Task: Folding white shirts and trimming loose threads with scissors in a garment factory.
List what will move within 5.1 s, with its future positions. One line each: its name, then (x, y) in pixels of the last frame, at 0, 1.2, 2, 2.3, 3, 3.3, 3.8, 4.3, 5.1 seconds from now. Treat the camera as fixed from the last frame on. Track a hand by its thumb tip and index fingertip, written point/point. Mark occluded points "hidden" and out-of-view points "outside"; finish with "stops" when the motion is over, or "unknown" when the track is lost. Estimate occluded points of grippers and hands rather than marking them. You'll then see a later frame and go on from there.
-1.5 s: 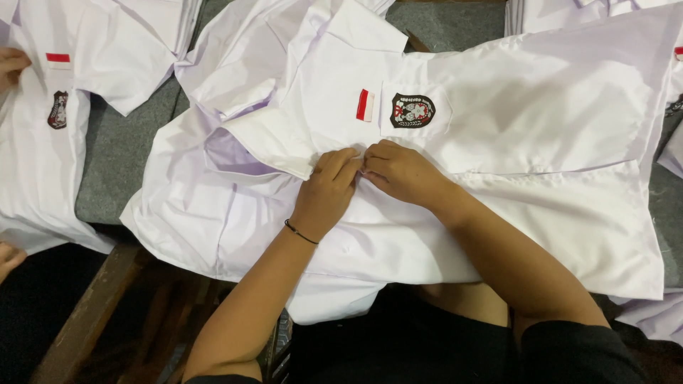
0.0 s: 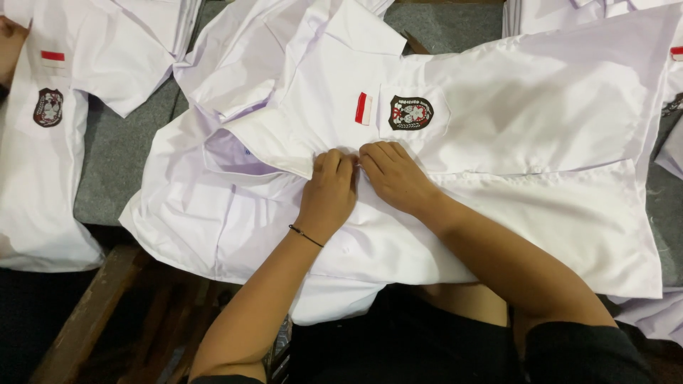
left hand: (349, 173)/(352, 162) (413, 161)/(416, 161) (416, 159)/(420, 161) (416, 160)/(417, 164) (418, 164)/(416, 159) (418, 165)/(417, 159) (414, 160)/(417, 158) (418, 164)/(419, 159) (420, 163)/(422, 158)
right hand: (365, 162)/(365, 163) (460, 168)/(455, 157) (418, 176)/(419, 167) (420, 177)/(421, 167) (422, 173)/(427, 168) (423, 172)/(428, 167) (423, 171)/(426, 165) (424, 170)/(428, 167) (424, 168)/(426, 161)

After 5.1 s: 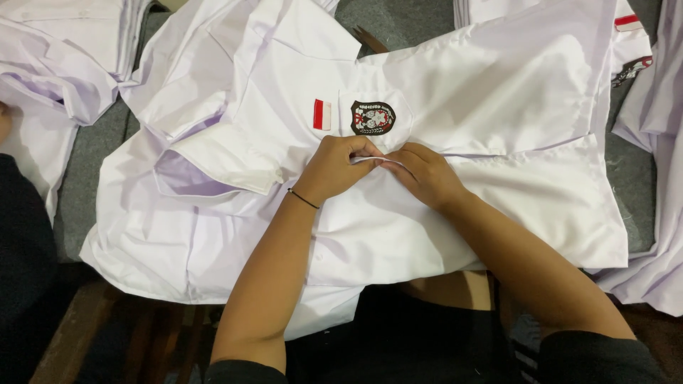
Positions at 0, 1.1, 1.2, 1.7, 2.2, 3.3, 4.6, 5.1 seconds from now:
left hand: (379, 163)/(382, 157) (377, 160)/(383, 159) (378, 159)/(383, 157) (381, 167)/(378, 152) (376, 176)/(376, 160) (389, 168)/(404, 163) (438, 170)/(440, 171) (437, 171)/(441, 173)
right hand: (386, 166)/(387, 158) (388, 160)/(390, 159) (389, 160)/(391, 158) (390, 159)/(390, 158) (397, 169)/(396, 170) (450, 199)/(454, 191) (448, 186)/(451, 181) (447, 186)/(449, 181)

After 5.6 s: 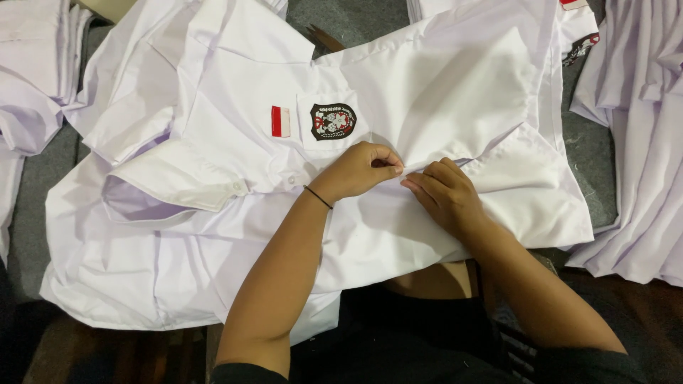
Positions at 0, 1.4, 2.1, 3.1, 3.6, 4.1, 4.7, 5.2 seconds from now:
white short-sleeved shirt with crest and flag patch: (372, 165) (376, 170) (377, 171) (378, 174) (384, 177) stops
left hand: (398, 172)/(403, 171) (404, 182)/(413, 163) (406, 189)/(406, 177) (409, 191)/(407, 176) (462, 164)/(465, 153) (480, 154)/(476, 151) (476, 157)/(472, 162) (483, 157)/(481, 161)
right hand: (407, 182)/(411, 177) (412, 176)/(419, 182) (412, 179)/(414, 181) (439, 186)/(449, 168) (486, 202)/(487, 200) (494, 191)/(494, 181) (481, 177)/(486, 169) (483, 177)/(491, 170)

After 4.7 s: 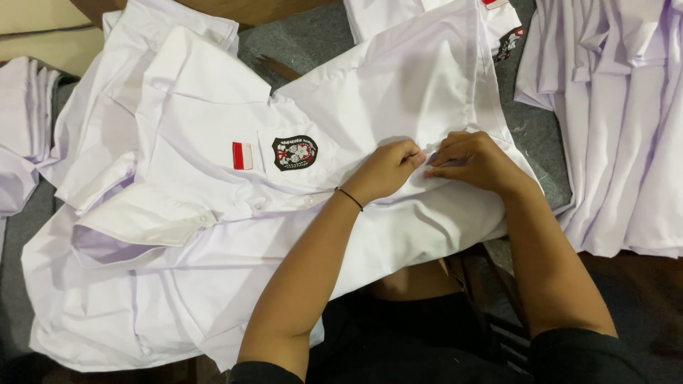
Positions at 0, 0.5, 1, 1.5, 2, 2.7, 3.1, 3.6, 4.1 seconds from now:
left hand: (421, 158)/(420, 163) (426, 158)/(425, 161) (426, 165)/(425, 160) (424, 165)/(425, 161) (419, 164)/(420, 164) (424, 174)/(422, 166) (421, 169)/(422, 167) (418, 161)/(405, 165) (403, 159)/(411, 163)
right hand: (426, 177)/(430, 169) (427, 177)/(433, 169) (429, 174)/(437, 167) (424, 169)/(437, 154) (425, 168)/(436, 167) (420, 176)/(433, 173) (422, 178)/(432, 174) (417, 168)/(429, 174) (420, 158)/(429, 161)

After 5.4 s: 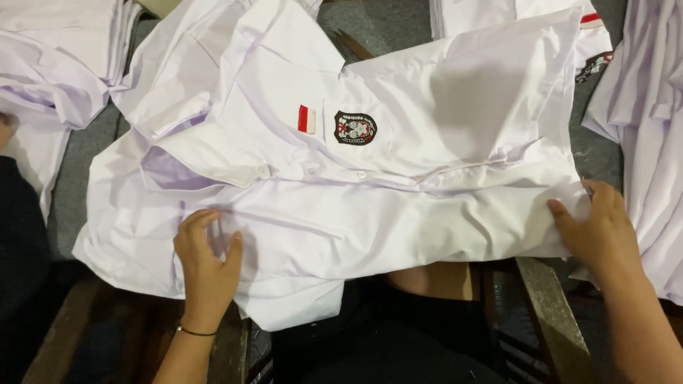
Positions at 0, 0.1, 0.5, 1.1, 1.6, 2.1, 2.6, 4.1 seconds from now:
white short-sleeved shirt with crest and flag patch: (388, 173) (389, 172) (395, 199) (404, 232) (401, 228) (402, 225) (398, 220) (403, 215)
left hand: (236, 236)/(219, 216) (238, 249)/(203, 226) (221, 294)/(225, 268) (251, 348)/(252, 338) (247, 354)/(252, 342) (251, 349)/(255, 339) (252, 349)/(253, 341) (256, 355)/(259, 334)
right hand: (554, 202)/(588, 188) (561, 207)/(586, 189) (626, 225)/(627, 211) (320, 245)/(313, 254) (250, 187)/(250, 198) (273, 194)/(265, 212) (265, 155)/(254, 180) (456, 109)/(453, 114)

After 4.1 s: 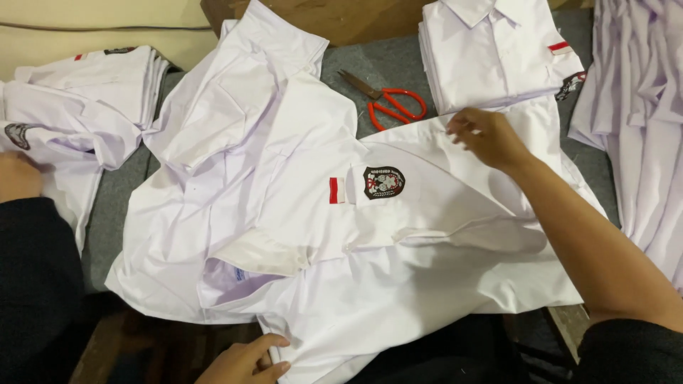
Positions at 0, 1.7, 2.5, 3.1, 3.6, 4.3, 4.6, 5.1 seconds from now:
white short-sleeved shirt with crest and flag patch: (414, 228) (394, 118) (402, 127) (402, 127) (402, 127) (402, 127) (402, 127) (408, 126)
left hand: (287, 368)/(287, 349) (256, 86)/(226, 48) (361, 216)/(361, 193) (493, 324)/(522, 313) (543, 319)/(565, 307) (620, 333)/(646, 329) (540, 252)/(546, 246) (443, 214)/(453, 208)

